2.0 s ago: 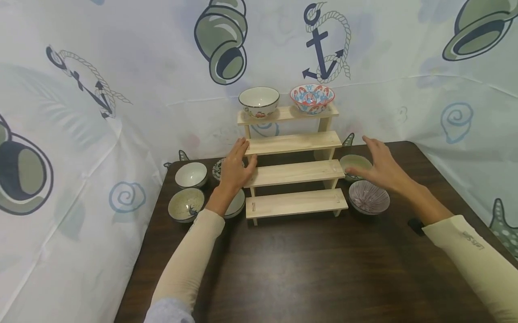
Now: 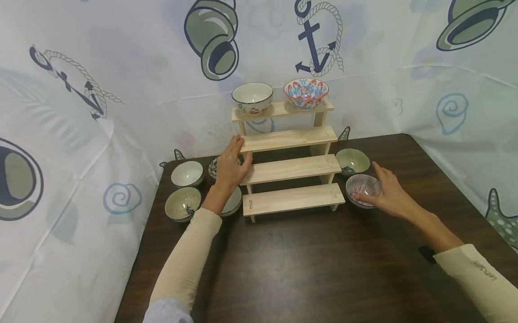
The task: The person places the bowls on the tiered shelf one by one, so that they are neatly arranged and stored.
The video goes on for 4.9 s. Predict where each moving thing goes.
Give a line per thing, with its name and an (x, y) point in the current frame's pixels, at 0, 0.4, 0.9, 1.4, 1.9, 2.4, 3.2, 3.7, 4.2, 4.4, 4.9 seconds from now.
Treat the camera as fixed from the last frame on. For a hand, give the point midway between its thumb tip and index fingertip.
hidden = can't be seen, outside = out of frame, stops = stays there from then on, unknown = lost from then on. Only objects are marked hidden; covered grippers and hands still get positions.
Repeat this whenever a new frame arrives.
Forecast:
purple striped bowl: (363, 191) (364, 190) (362, 191) (362, 191) (367, 191) (369, 186) (368, 178) (360, 172) (352, 166) (348, 163) (340, 156)
right hand: (357, 178) (357, 186) (353, 189) (355, 191) (361, 191) (361, 183) (360, 175) (351, 168) (343, 162) (340, 159) (331, 152)

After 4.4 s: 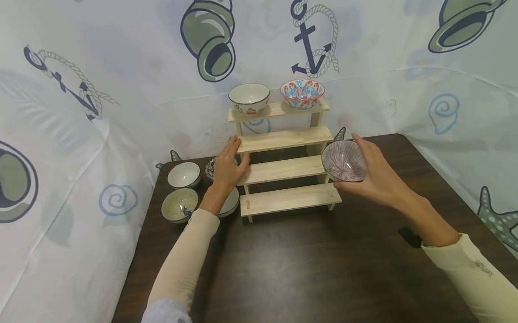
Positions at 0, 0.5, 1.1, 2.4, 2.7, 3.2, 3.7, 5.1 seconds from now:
purple striped bowl: (345, 162) (336, 155) (329, 148) (298, 139) (290, 137) (280, 134) (270, 133) (252, 135)
right hand: (337, 159) (327, 152) (321, 146) (289, 136) (282, 133) (271, 131) (261, 131) (243, 134)

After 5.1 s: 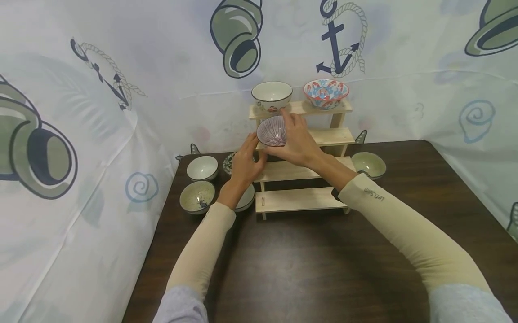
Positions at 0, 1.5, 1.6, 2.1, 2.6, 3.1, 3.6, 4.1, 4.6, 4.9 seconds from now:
right hand: (266, 130) (271, 134) (273, 135) (289, 135) (302, 137) (318, 138) (332, 138) (344, 140) (356, 145) (361, 147)

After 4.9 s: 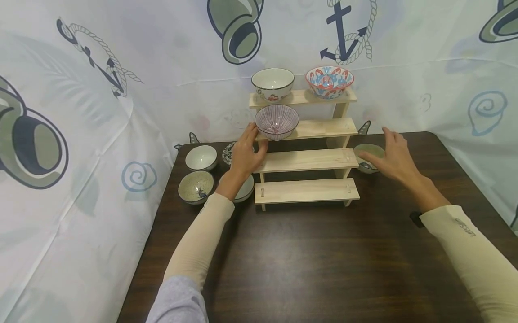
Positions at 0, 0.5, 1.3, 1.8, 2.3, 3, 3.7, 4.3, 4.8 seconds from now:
olive green bowl with dark rim: (368, 158) (368, 158) (368, 158) (364, 157) (366, 158) (385, 156) (393, 147) (398, 144) (403, 141)
right hand: (364, 140) (367, 146) (361, 151) (358, 155) (360, 155) (376, 150) (386, 141) (389, 136) (390, 131)

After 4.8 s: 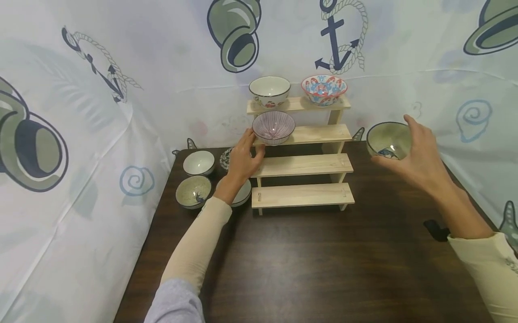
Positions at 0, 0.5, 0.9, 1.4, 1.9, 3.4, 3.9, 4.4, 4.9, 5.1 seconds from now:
olive green bowl with dark rim: (390, 143) (380, 142) (368, 139) (356, 136) (345, 132) (322, 126) (322, 124) (325, 123) stops
right hand: (382, 136) (372, 135) (359, 132) (345, 132) (334, 128) (314, 123) (312, 123) (314, 122) (336, 126) (337, 135)

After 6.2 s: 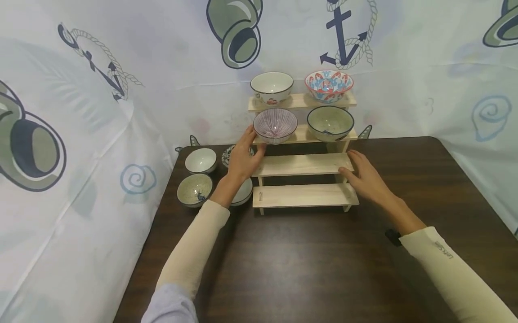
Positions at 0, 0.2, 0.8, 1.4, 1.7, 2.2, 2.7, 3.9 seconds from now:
white bowl with dark rim: (240, 191) (240, 191) (240, 191) (230, 196) (230, 193) (217, 187) (203, 180) (201, 179)
left hand: (254, 136) (241, 140) (228, 191) (227, 199) (225, 195) (214, 188) (199, 182) (196, 179)

